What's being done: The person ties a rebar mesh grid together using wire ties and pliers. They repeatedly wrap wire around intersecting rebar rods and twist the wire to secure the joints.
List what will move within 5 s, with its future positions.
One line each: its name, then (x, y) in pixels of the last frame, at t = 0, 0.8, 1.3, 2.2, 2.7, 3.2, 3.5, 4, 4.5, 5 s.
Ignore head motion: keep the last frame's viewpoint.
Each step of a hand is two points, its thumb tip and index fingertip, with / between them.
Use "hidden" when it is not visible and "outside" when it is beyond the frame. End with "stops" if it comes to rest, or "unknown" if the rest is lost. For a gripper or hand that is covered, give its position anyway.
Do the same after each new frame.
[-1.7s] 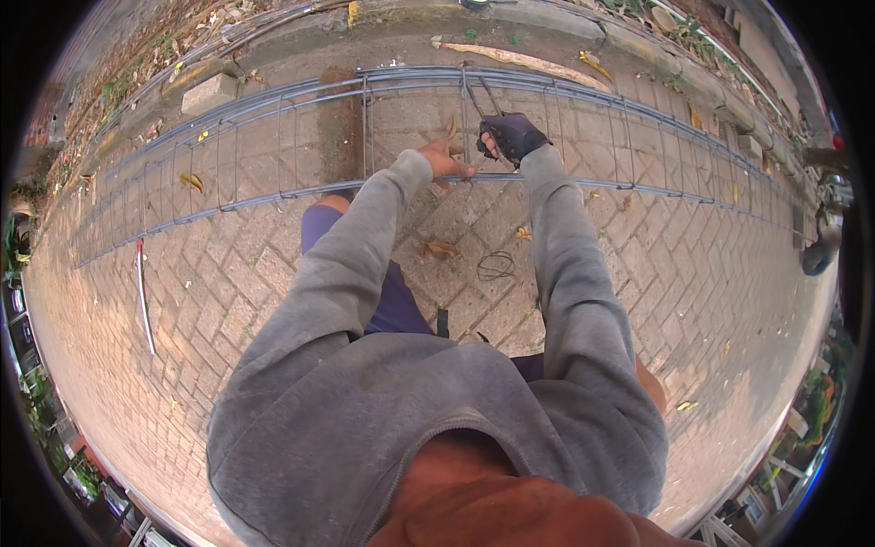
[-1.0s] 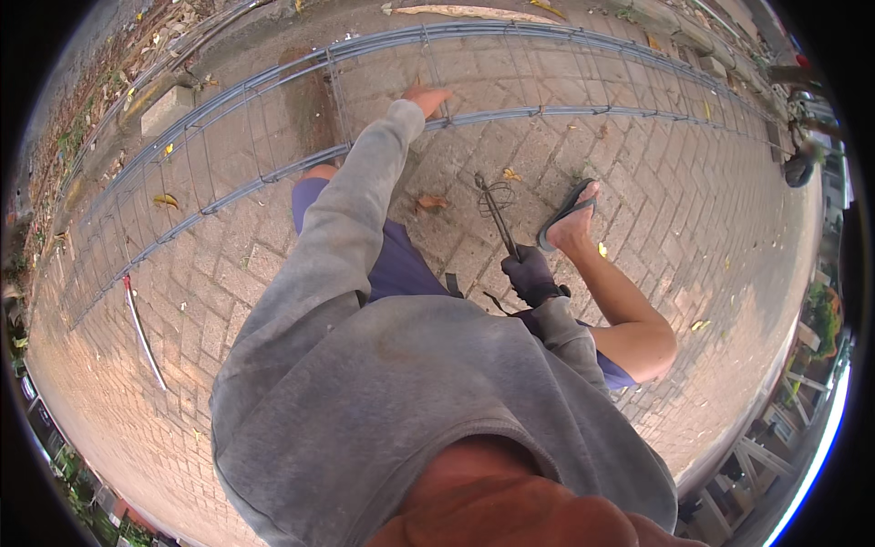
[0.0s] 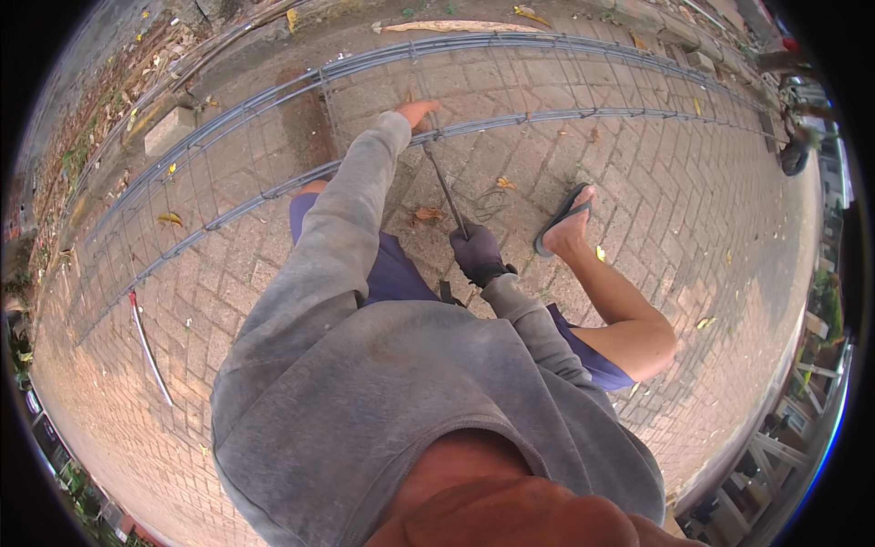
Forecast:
long steel tying pliers: (447, 191) (502, 189) (492, 171) (473, 200) (484, 188) (485, 187) (483, 183) (504, 171) (500, 170) (477, 189)
small coil of thin tie wire: (487, 202) (495, 200) (487, 207) (506, 189) (487, 202) (456, 219) (451, 217) (462, 218) (481, 214) hidden
left hand: (438, 105)/(427, 113) (450, 113)/(434, 117) (450, 111)/(439, 124) (440, 124)/(435, 129) (443, 118)/(433, 136) (441, 119)/(438, 127) (438, 119)/(438, 128) (442, 116)/(434, 134) (440, 122)/(427, 118) (512, 260)/(545, 232)
right hand: (452, 231)/(457, 238) (526, 250)/(523, 222) (525, 217)/(514, 184) (482, 256)/(485, 233) (506, 238)/(512, 216) (515, 232)/(525, 221) (514, 233)/(529, 209) (549, 204)/(557, 191) (539, 208)/(550, 201) (500, 243)/(505, 244)

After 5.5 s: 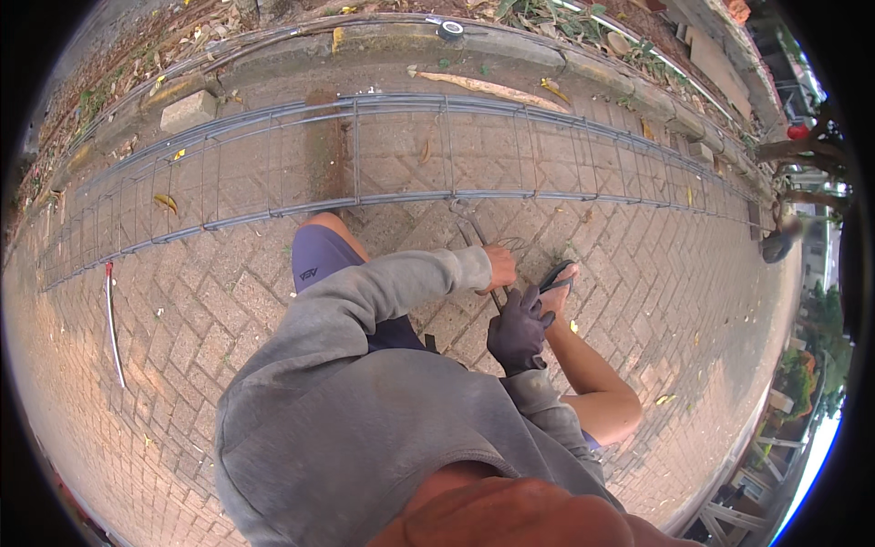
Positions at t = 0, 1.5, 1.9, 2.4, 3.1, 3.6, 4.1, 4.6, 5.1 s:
long steel tying pliers: (479, 246) (470, 249) (470, 249) (468, 257) (467, 273) (521, 211) (556, 138) (554, 149) (554, 149)
small coil of thin tie wire: hidden (508, 246) hidden hidden (446, 261) (443, 271) (428, 261) (508, 216) (513, 228)
left hand: (481, 281)/(490, 279) (487, 305)/(487, 302) (490, 301)/(496, 296) (494, 328)/(500, 323) (452, 225)/(461, 223) (430, 226)/(437, 226) (415, 233)/(421, 227) (511, 208)/(513, 199) (495, 180)/(488, 183)
right hand: (494, 318)/(512, 302) (476, 320)/(486, 322) (476, 320)/(470, 324) (468, 318)/(467, 318) (477, 332)/(452, 323) (517, 262)/(523, 235) (543, 171)/(562, 156) (526, 203)/(511, 207) (514, 197)/(522, 169)

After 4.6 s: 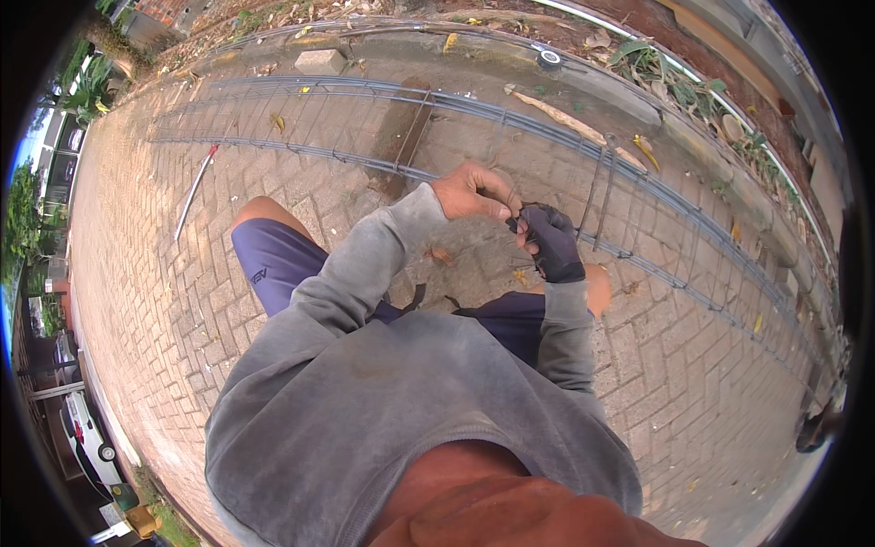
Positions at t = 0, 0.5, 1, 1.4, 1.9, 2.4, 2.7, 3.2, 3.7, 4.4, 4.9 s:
small coil of thin tie wire: (503, 219) (508, 235) (516, 184) (529, 194) (510, 160) hidden hidden hidden hidden hidden hidden
left hand: (504, 209)/(511, 204) (507, 185)/(500, 185) (511, 153)/(509, 151) (489, 108)/(487, 103) (518, 110)/(514, 106) (497, 125)/(501, 125) (500, 124)/(501, 123) (499, 129)/(496, 132) (512, 120)/(508, 115) (515, 128)/(512, 118) (521, 124)/(519, 121)
right hand: (528, 215)/(515, 216) (522, 208)/(544, 187) (524, 195)/(521, 197) (526, 170)/(525, 176) (506, 140)/(506, 147) (507, 136)/(506, 147) (505, 139)/(507, 149) (509, 138)/(509, 150) (507, 143)/(509, 150) (512, 137)/(515, 146) (513, 107)/(515, 107)

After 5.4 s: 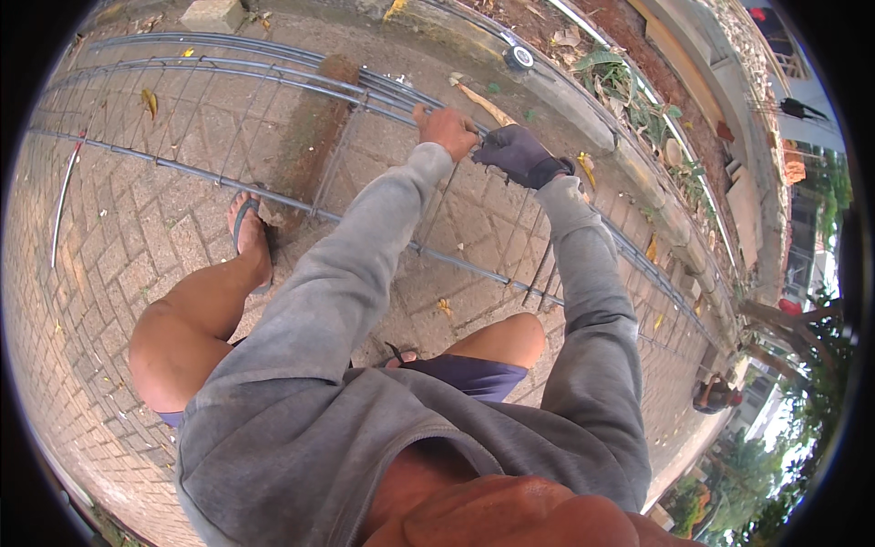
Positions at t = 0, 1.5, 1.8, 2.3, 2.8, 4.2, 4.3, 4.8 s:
long steel tying pliers: (545, 253) (499, 128) (490, 120) (539, 155) (524, 177) (523, 148) (528, 149) (520, 146)
left hand: (474, 139)/(471, 137) (464, 133)/(475, 130) (464, 132)/(473, 126) (463, 133)/(472, 129) (561, 190)/(576, 117) (596, 179)/(596, 159) (593, 185)/(594, 164) (588, 169)/(594, 137)
right hand: (481, 151)/(488, 151) (612, 131)/(563, 95) (592, 116)/(567, 94) (582, 180)/(603, 183) (575, 212)/(590, 201) (603, 209)/(623, 194) (608, 204)/(625, 190) (610, 184)/(624, 187)

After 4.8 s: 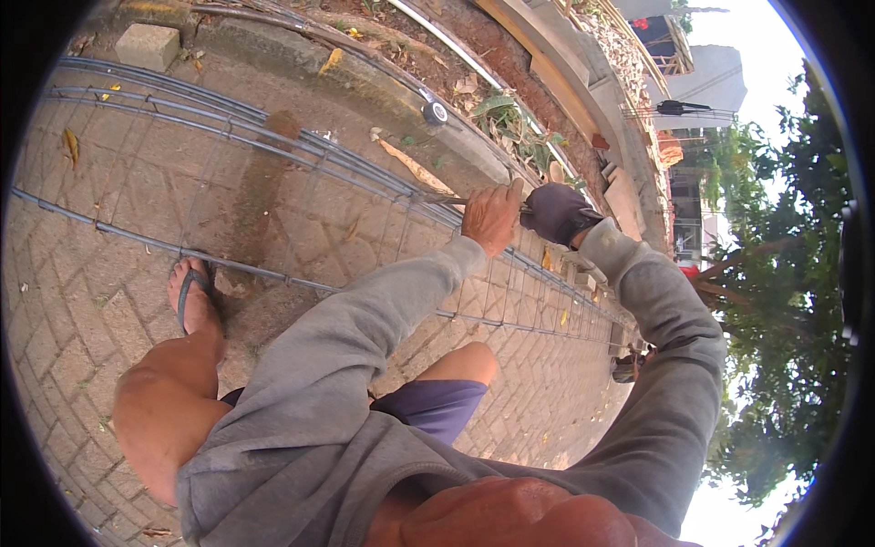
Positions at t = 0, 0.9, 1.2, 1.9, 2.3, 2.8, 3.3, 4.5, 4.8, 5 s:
long steel tying pliers: (468, 204) (460, 251) (478, 327) (592, 522) outside outside (96, 231) (340, 228) (346, 213) (340, 230)
small coil of thin tie wire: hidden (445, 251) (460, 271) hidden hidden hidden hidden (157, 264) (171, 282) (162, 274)
left hand: (512, 213)/(517, 187) (517, 259)/(528, 235) (442, 285)/(462, 242) unknown
right hand: (532, 222)/(541, 222) (523, 287)/(529, 293) (523, 376)/(524, 378) unknown

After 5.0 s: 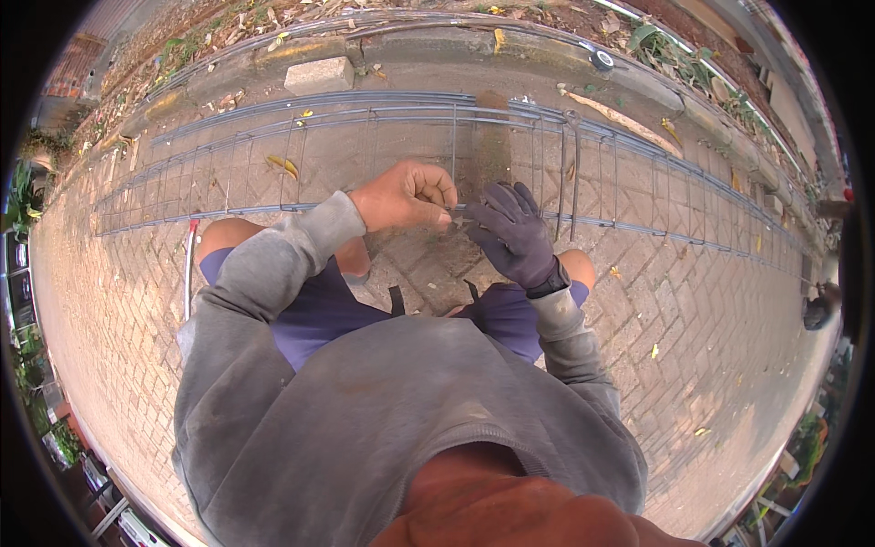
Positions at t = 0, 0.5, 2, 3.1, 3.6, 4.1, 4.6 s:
small coil of thin tie wire: (458, 219) (456, 198) hidden hidden hidden hidden hidden
left hand: (444, 223)/(449, 212) (423, 176)/(428, 173) (457, 104)/(462, 101) (456, 126)/(461, 121) (457, 125)/(459, 127) (462, 116)/(468, 107) (452, 119)/(445, 114)
right hand: (486, 226)/(487, 198) (470, 211)/(468, 198) (471, 122)/(472, 126) (467, 123)/(470, 125) (473, 124)/(475, 127) (471, 125)/(472, 127) (476, 131)/(478, 129)

